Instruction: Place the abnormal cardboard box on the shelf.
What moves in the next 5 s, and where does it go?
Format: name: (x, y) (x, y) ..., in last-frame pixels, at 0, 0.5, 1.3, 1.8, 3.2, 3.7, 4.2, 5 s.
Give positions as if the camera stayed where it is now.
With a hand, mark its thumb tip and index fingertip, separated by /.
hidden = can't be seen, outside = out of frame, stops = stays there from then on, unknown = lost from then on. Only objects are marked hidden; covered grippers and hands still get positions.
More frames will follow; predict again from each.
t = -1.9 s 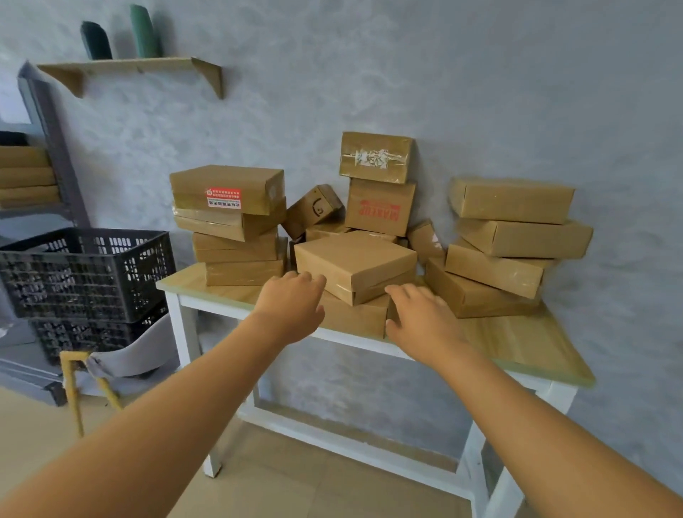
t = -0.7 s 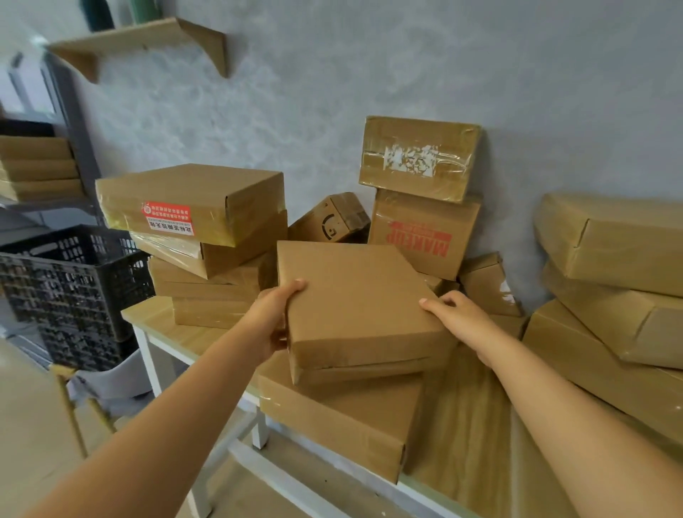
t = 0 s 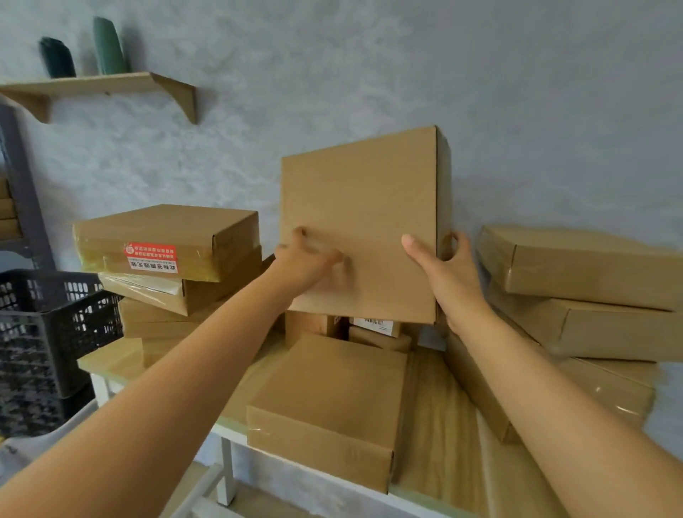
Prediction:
cardboard box with 异常件 (abnormal) sticker: (365, 224) (296, 207) (281, 243) (330, 224) (405, 317) outside hidden hidden
left hand: (342, 246)/(306, 225) (336, 227)/(287, 238) (190, 231)/(229, 247) (245, 243)/(245, 267) (344, 270)/(358, 290) (563, 421)/(591, 447) unknown
right hand: (403, 237)/(454, 225) (304, 284)/(334, 221) (360, 254)/(358, 264) (382, 235)/(397, 247) (479, 317)/(474, 325) outside unknown

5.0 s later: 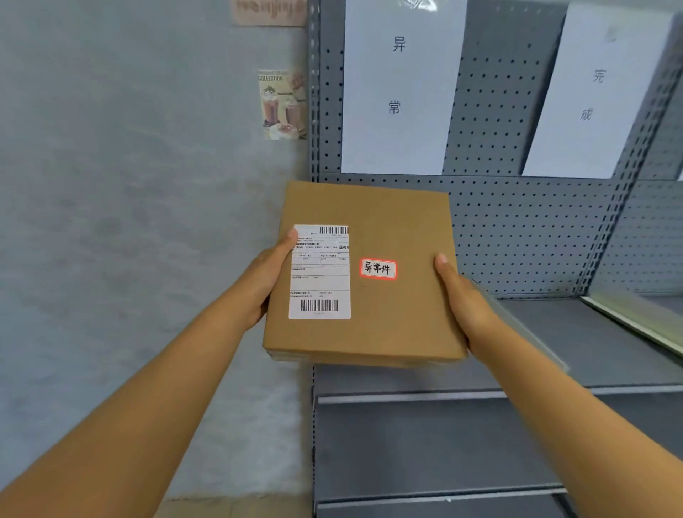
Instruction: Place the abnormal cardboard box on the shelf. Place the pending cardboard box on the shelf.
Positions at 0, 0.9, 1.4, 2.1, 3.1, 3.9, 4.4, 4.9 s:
cardboard box with 异常件 (abnormal) sticker: (368, 273) (400, 301) (394, 306) (396, 322) hidden hidden hidden hidden
left hand: (297, 232)/(318, 250) (348, 267)/(360, 283) (336, 275)/(352, 287) (341, 285)/(340, 305) outside unknown
right hand: (440, 251)/(425, 272) (440, 277)/(431, 294) (433, 278)/(431, 299) (431, 287)/(438, 304) outside unknown

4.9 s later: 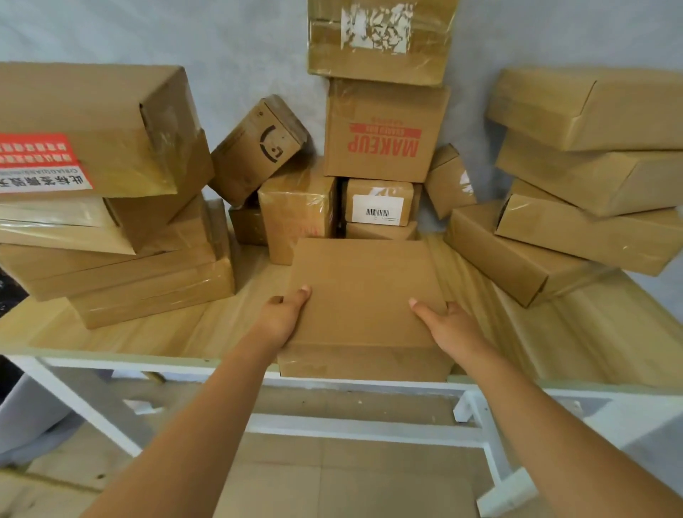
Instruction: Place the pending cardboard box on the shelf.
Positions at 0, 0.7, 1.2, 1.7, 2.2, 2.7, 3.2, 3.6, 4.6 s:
plain cardboard box with 待处理 (pending) sticker: (365, 307) (387, 254) (432, 87) outside outside outside outside (471, 81) hidden
left hand: (306, 281)/(297, 302) (310, 239)/(299, 245) (358, 127)/(284, 79) outside outside outside outside outside/(325, 72) unknown
right hand: (412, 297)/(431, 304) (455, 256)/(467, 269) (527, 96)/(568, 94) (395, 90)/outside outside outside outside outside/(590, 56) unknown

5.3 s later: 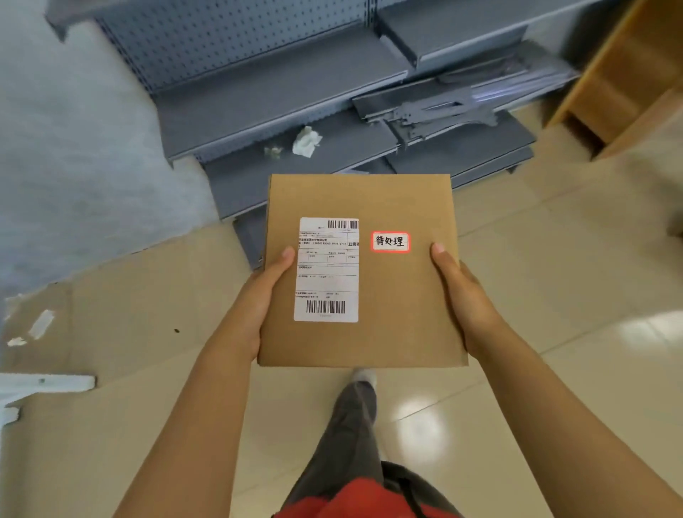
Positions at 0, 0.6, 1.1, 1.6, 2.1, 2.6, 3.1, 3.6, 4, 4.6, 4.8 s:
plain cardboard box with 待处理 (pending) sticker: (363, 270) (582, 127) outside outside outside outside outside outside outside outside outside
left hand: (294, 250)/(311, 260) (571, 54)/(531, 97) outside/(654, 16) outside outside outside outside outside outside outside outside
right hand: (435, 243)/(421, 251) (676, 112)/(635, 139) outside outside outside outside outside outside outside outside outside

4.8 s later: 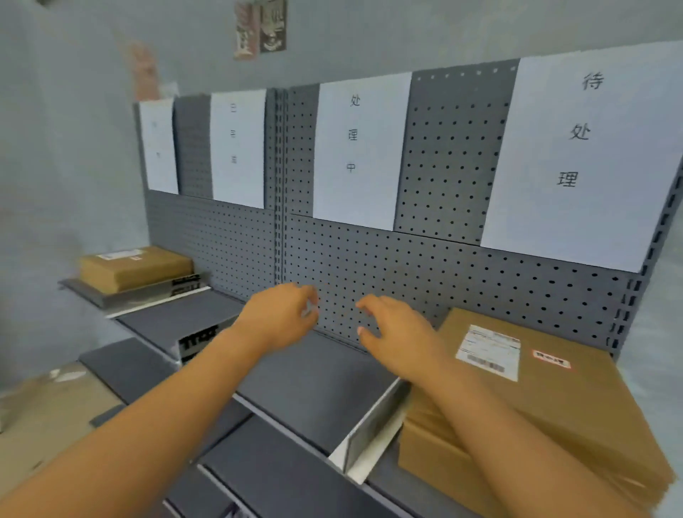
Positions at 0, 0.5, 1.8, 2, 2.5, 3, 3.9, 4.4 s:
left hand: (316, 306)/(315, 302) outside outside outside outside outside outside outside
right hand: (358, 322)/(356, 298) (46, 317)/(56, 292) outside outside outside outside outside outside

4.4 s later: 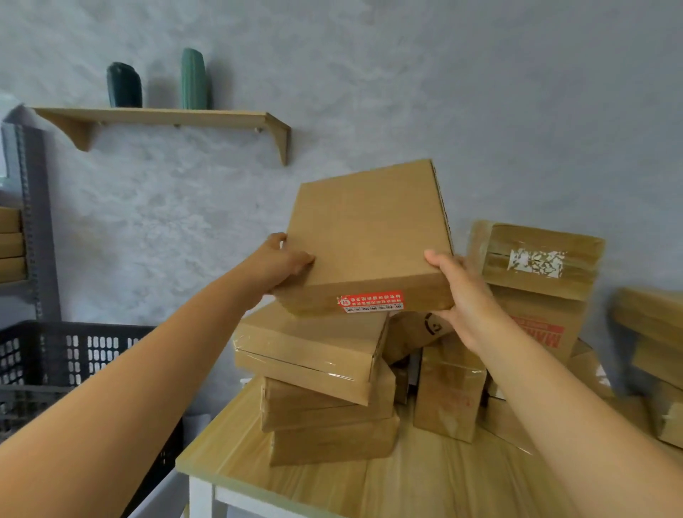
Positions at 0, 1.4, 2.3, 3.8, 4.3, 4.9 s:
yellow-taped cardboard box with red seal and 待处理 (pending) sticker: (366, 237) (368, 230) (461, 395) hidden hidden hidden
left hand: (313, 253)/(294, 237) (273, 218)/(308, 236) (382, 367)/(399, 381) unknown
right hand: (421, 247)/(433, 253) (451, 258)/(438, 267) (569, 447)/(543, 420) unknown

